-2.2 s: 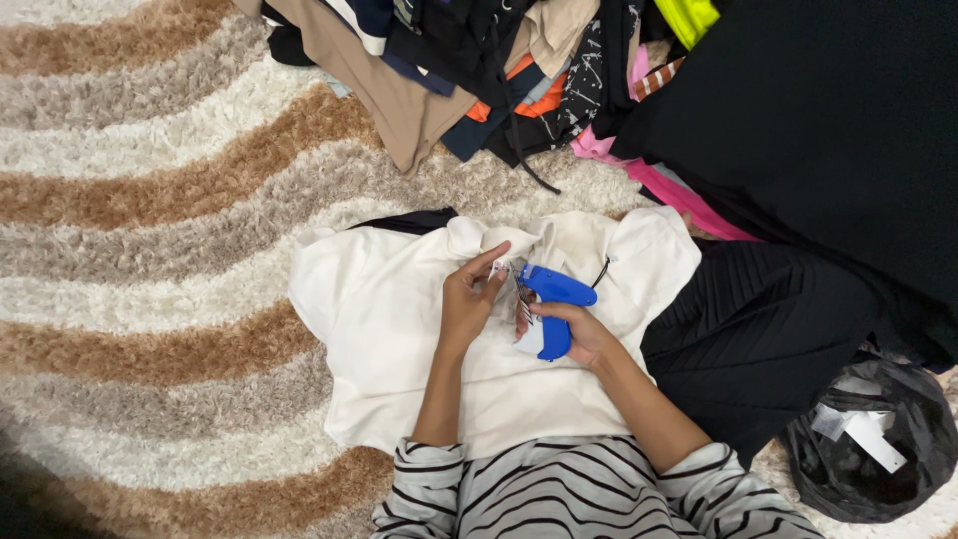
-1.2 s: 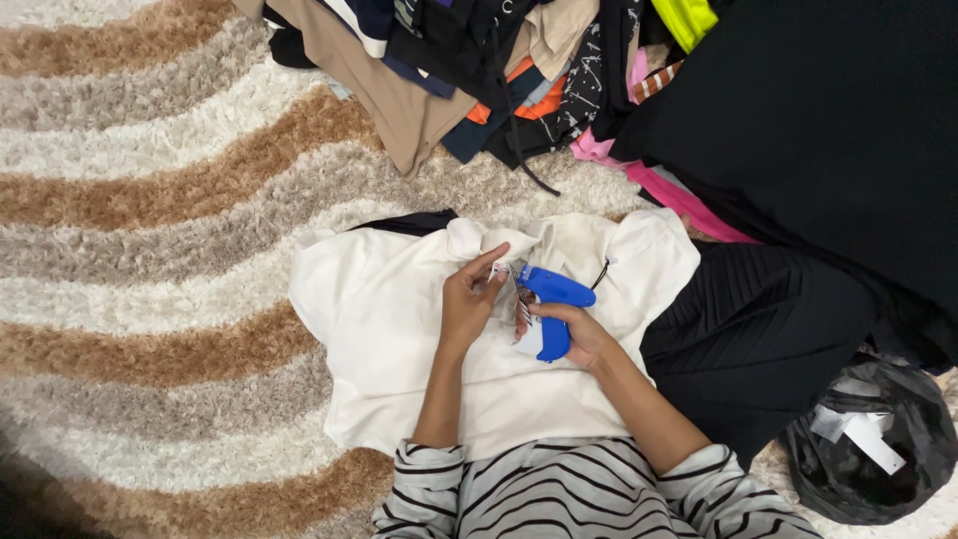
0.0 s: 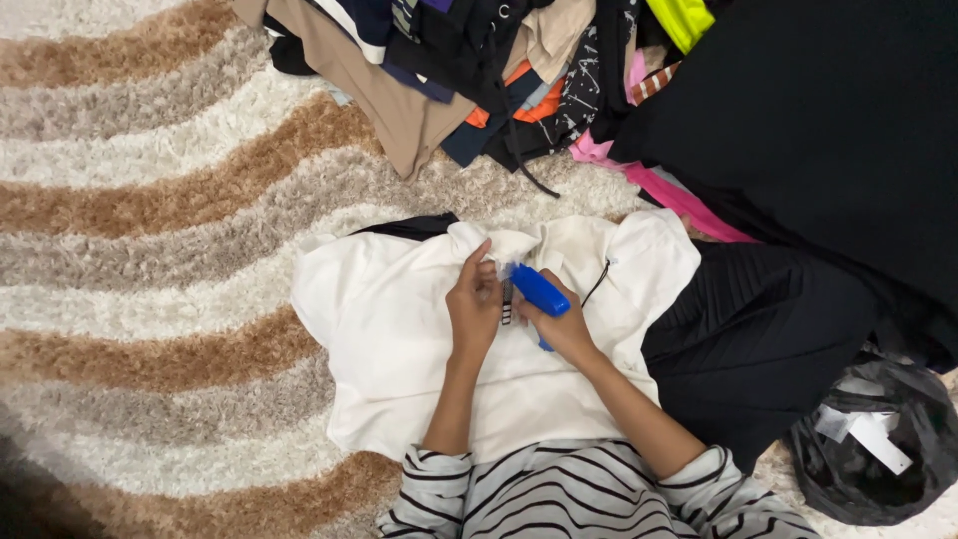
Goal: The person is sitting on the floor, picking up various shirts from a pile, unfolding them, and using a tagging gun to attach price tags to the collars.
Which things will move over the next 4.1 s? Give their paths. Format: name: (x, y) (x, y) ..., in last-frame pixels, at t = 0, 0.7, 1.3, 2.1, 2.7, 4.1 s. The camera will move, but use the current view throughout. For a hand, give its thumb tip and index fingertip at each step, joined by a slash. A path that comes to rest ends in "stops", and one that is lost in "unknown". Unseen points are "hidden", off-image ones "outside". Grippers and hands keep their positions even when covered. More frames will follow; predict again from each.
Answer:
blue tagging gun: (540, 293) (541, 290) (545, 301) (559, 298) (554, 294) (597, 214)
striped price tag: (507, 304) (507, 291) (500, 281) (510, 294) (510, 289) (512, 273)
left hand: (493, 283)/(485, 244) (501, 279)/(488, 242) (491, 264)/(479, 241) stops
right hand: (516, 303)/(524, 298) (519, 294)/(522, 299) (516, 308)/(523, 316) (522, 308)/(536, 302) (520, 305)/(535, 301) (610, 233)/(599, 200)

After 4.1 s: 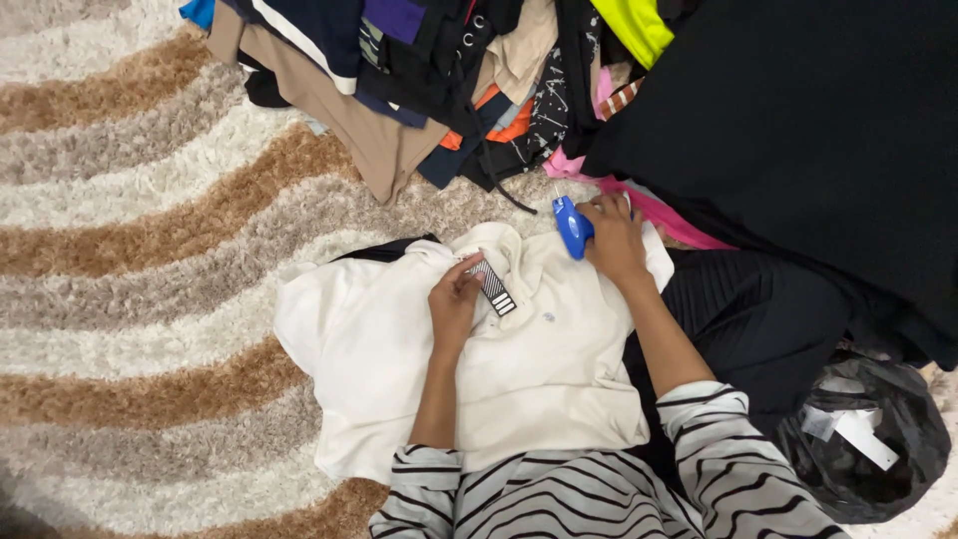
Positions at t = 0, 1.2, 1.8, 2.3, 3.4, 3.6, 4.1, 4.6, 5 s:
white polo shirt: (482, 359) (484, 362) (469, 381) (455, 422) (467, 325) (474, 339) (591, 372) (911, 302) outside
striped price tag: (494, 287) (490, 278) (490, 278) hidden (471, 205) (471, 216) (494, 248) (675, 177) (846, 110)
left hand: (479, 277)/(477, 254) (381, 320)/(379, 304) (318, 367)/(305, 378) (290, 378)/(317, 388) (377, 412)/(379, 384) (355, 408)/(343, 343) (348, 365)/(366, 313) (608, 46)/(613, 24) outside
right hand: (591, 242)/(578, 210) (604, 348)/(631, 313) (604, 338)/(614, 334) (655, 298)/(651, 317) (608, 376)/(611, 365) (672, 337)/(654, 323) (802, 374)/(779, 342) outside outside

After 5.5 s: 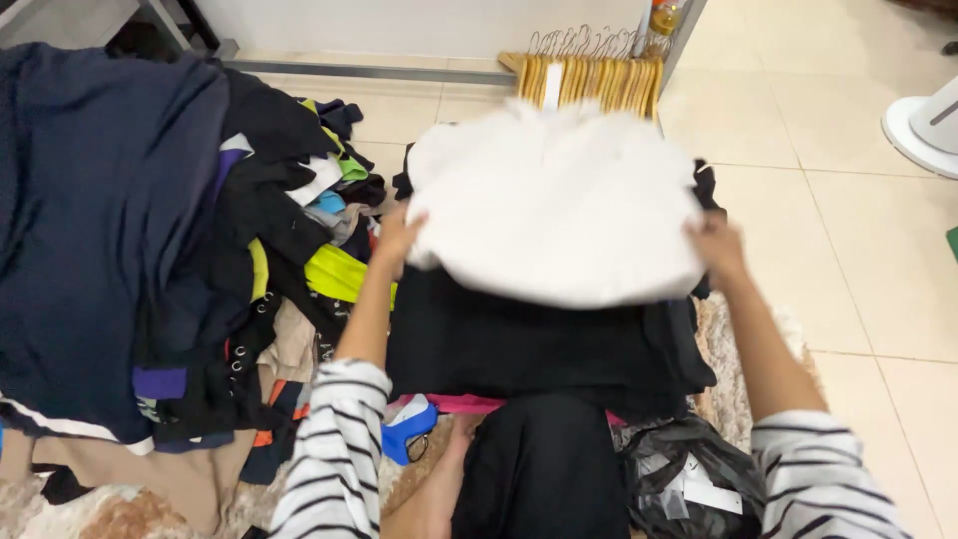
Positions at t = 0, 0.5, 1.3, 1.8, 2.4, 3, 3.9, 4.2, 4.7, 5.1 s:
white polo shirt: (557, 207) (541, 257) (480, 293) stops
striped price tag: (552, 84) (539, 139) stops
navy shirt with white hem: (97, 232) (97, 232) (107, 266) (73, 290) (155, 416) (232, 380) outside outside (322, 513) (333, 512)
left hand: (431, 208)/(420, 201) (417, 313)/(413, 309) (174, 430)/(161, 423) (129, 434)/(116, 449) outside (230, 434)/(227, 432) outside outside outside outside
right hand: (682, 224)/(697, 223) (637, 331)/(663, 301) (433, 366)/(428, 343) (322, 439)/(304, 430) (247, 351)/(230, 361) (297, 410)/(278, 433) (447, 465)/(476, 448) (450, 457)/(463, 436) (463, 397)/(483, 357) (453, 392)/(468, 408)

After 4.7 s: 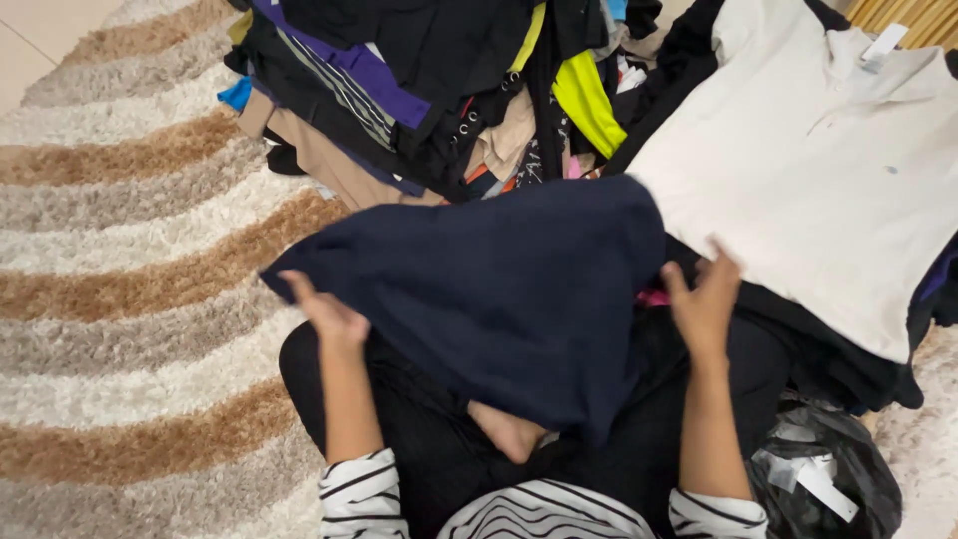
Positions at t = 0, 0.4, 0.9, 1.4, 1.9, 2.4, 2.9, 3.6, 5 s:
navy shirt with white hem: (501, 292) (503, 297) (513, 296) (513, 228) (515, 252) (538, 260) (554, 301) (423, 379) (516, 277)
left hand: (275, 250)/(318, 259) (346, 279)/(391, 270) (243, 294)/(263, 276) (314, 231)/(323, 250) (379, 280)/(364, 293) (565, 398)/(551, 339) (505, 333)/(505, 332) (419, 239)/(406, 213) (340, 248)/(335, 256)
right hand: (670, 269)/(715, 243) (646, 262)/(634, 285) (763, 220)/(761, 221) (715, 231)/(668, 244) (615, 239)/(627, 237) (536, 375)/(518, 300) (490, 443)/(449, 426) (602, 371)/(556, 387) (736, 268)/(707, 249)

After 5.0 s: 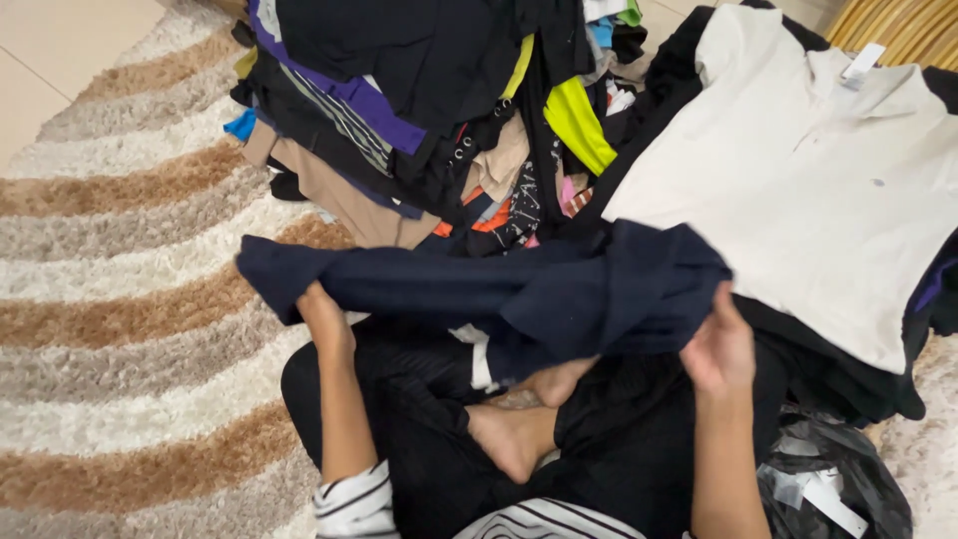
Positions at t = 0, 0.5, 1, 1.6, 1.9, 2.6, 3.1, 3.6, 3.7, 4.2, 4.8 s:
navy shirt with white hem: (509, 292) (499, 393) (507, 351) (489, 326) (459, 237) (480, 405) stops
left hand: (338, 267)/(333, 275) (303, 375)/(314, 342) (253, 306)/(263, 319) (233, 272)/(240, 289) (86, 241)/(97, 222) (279, 470)/(232, 470) (423, 353)/(418, 327) (465, 345)/(463, 345) (464, 341)/(463, 343) (468, 332)/(466, 335) (472, 337)/(470, 334)
right hand: (723, 278)/(695, 261) (650, 363)/(682, 387) (743, 287)/(697, 283) (717, 249)/(700, 246) (786, 208)/(778, 190) (667, 474)/(709, 468) (532, 390)/(540, 358) (480, 370)/(488, 344) (488, 353)/(487, 341) (484, 341)/(483, 334) (483, 342)/(484, 335)

